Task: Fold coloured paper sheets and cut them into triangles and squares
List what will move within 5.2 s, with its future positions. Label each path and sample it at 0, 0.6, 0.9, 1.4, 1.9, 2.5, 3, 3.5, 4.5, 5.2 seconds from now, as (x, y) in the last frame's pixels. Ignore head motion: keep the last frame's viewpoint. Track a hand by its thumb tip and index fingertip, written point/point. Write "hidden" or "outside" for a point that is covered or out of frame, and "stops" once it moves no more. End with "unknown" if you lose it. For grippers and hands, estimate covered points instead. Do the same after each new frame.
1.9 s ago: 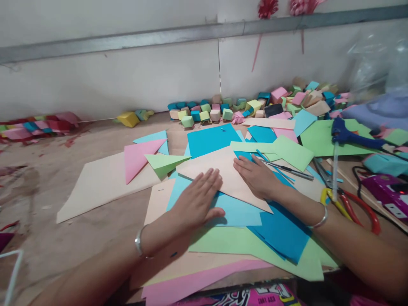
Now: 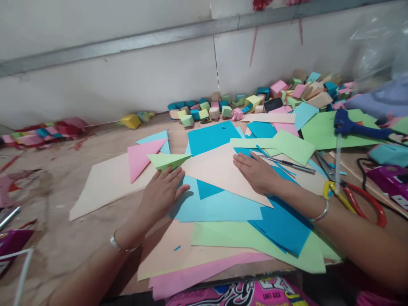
peach paper sheet: (222, 170) (222, 169) (222, 170) (223, 171) (225, 171) (230, 171) (230, 187) (231, 187) (230, 189) (227, 187)
left hand: (191, 187)/(187, 173) (261, 246)/(256, 200) (300, 291)/(286, 224) (204, 200)/(199, 179) (189, 178)/(195, 177) (178, 186)/(189, 182) (181, 190)/(188, 189) (180, 191)/(187, 191) (181, 191)/(187, 193) (187, 189)/(191, 186)
right hand: (248, 175)/(233, 163) (245, 173)/(233, 162) (246, 173)/(233, 162) (247, 174)/(233, 163) (241, 170)/(233, 166) (249, 169)/(237, 160) (246, 173)/(234, 172) (246, 173)/(235, 170) (249, 175)/(236, 174) (249, 166)/(238, 153)

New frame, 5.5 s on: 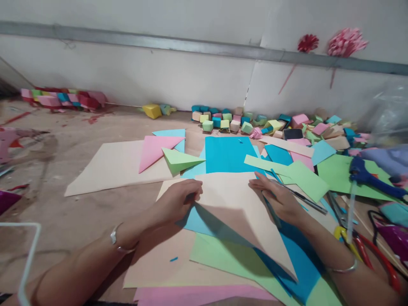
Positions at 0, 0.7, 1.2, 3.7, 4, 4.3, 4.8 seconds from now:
peach paper sheet: (237, 206) (244, 197) (230, 176) (223, 208) (224, 205) (228, 210) (227, 208)
left hand: (192, 198)/(196, 200) (200, 199)/(202, 207) (195, 186)/(188, 198) (204, 203)/(207, 193) (186, 183)/(204, 184) (197, 194)/(202, 184) (197, 189)/(201, 189)
right hand: (265, 190)/(255, 172) (264, 198)/(249, 191) (259, 195)/(263, 205) unknown

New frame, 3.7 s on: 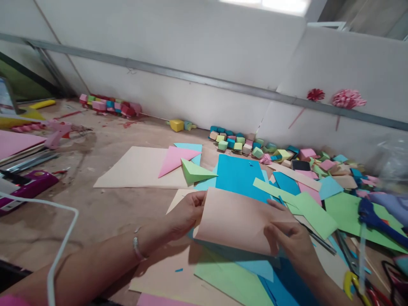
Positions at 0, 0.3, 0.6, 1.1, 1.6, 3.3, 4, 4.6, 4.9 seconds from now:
peach paper sheet: (237, 222) (236, 220) (238, 226) (238, 224) (243, 227) (237, 213) (245, 211) (247, 214) (248, 216)
left hand: (221, 213)/(223, 205) (210, 192)/(221, 196) (214, 205)/(217, 197) (214, 200)/(216, 201) (216, 200)/(217, 202) (220, 190)/(222, 192) (243, 210)/(247, 210) (238, 221)/(242, 203) (237, 221)/(243, 203)

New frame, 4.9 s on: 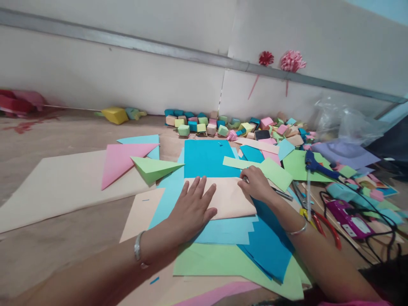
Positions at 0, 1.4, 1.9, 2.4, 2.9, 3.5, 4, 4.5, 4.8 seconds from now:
peach paper sheet: (222, 198) (201, 223) (203, 226) (204, 229) (222, 200) (222, 200) (218, 200) (218, 195) (217, 196)
left hand: (212, 207)/(215, 188) (210, 193)/(214, 197) (211, 197)/(217, 198) (211, 198)/(217, 200) (196, 185)/(194, 193) (191, 183)/(191, 188) (188, 187)/(189, 188) (185, 179)/(189, 180) (188, 180)/(190, 186)
right hand: (240, 181)/(241, 181) (232, 193)/(233, 177) (234, 189)/(235, 192) (232, 191)/(233, 193) (254, 171)/(256, 173) (247, 172)/(250, 173) (241, 177)/(243, 181) (240, 174)/(242, 177) (238, 176)/(239, 179)

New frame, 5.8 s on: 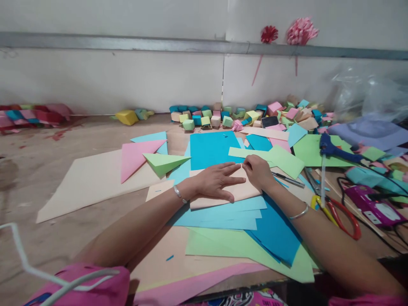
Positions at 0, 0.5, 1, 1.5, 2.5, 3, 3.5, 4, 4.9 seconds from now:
peach paper sheet: (226, 187) (226, 187) (226, 187) (226, 187) (224, 182) (234, 169) (230, 168) (224, 165) (226, 176)
left hand: (234, 203)/(247, 182) (231, 205)/(247, 180) (232, 205)/(247, 180) (224, 209)/(237, 174) (206, 203)/(205, 206) (203, 148)/(202, 148) (199, 156)/(195, 148) (217, 169)/(211, 164) (199, 198)/(200, 193)
right hand: (244, 164)/(245, 168) (244, 206)/(235, 200) (253, 204)/(242, 197) (253, 206)/(245, 198) (262, 192)/(257, 197) (269, 152)/(262, 151) (260, 163)/(257, 158) (250, 167)/(253, 165) (244, 182)/(241, 186)

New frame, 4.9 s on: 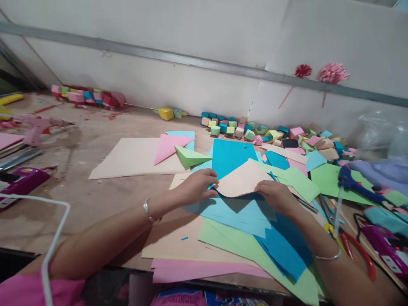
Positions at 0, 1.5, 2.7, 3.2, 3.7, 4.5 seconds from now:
peach paper sheet: (244, 180) (242, 182) (242, 183) (248, 181) (251, 178) (255, 177)
left hand: (218, 193)/(218, 188) (221, 195)/(214, 201) (220, 195)/(217, 201) unknown
right hand: (259, 190)/(254, 194) (251, 186)/(257, 194) (249, 185)/(255, 193) (248, 184)/(255, 193) (261, 185)/(262, 189) (271, 202)/(269, 208)

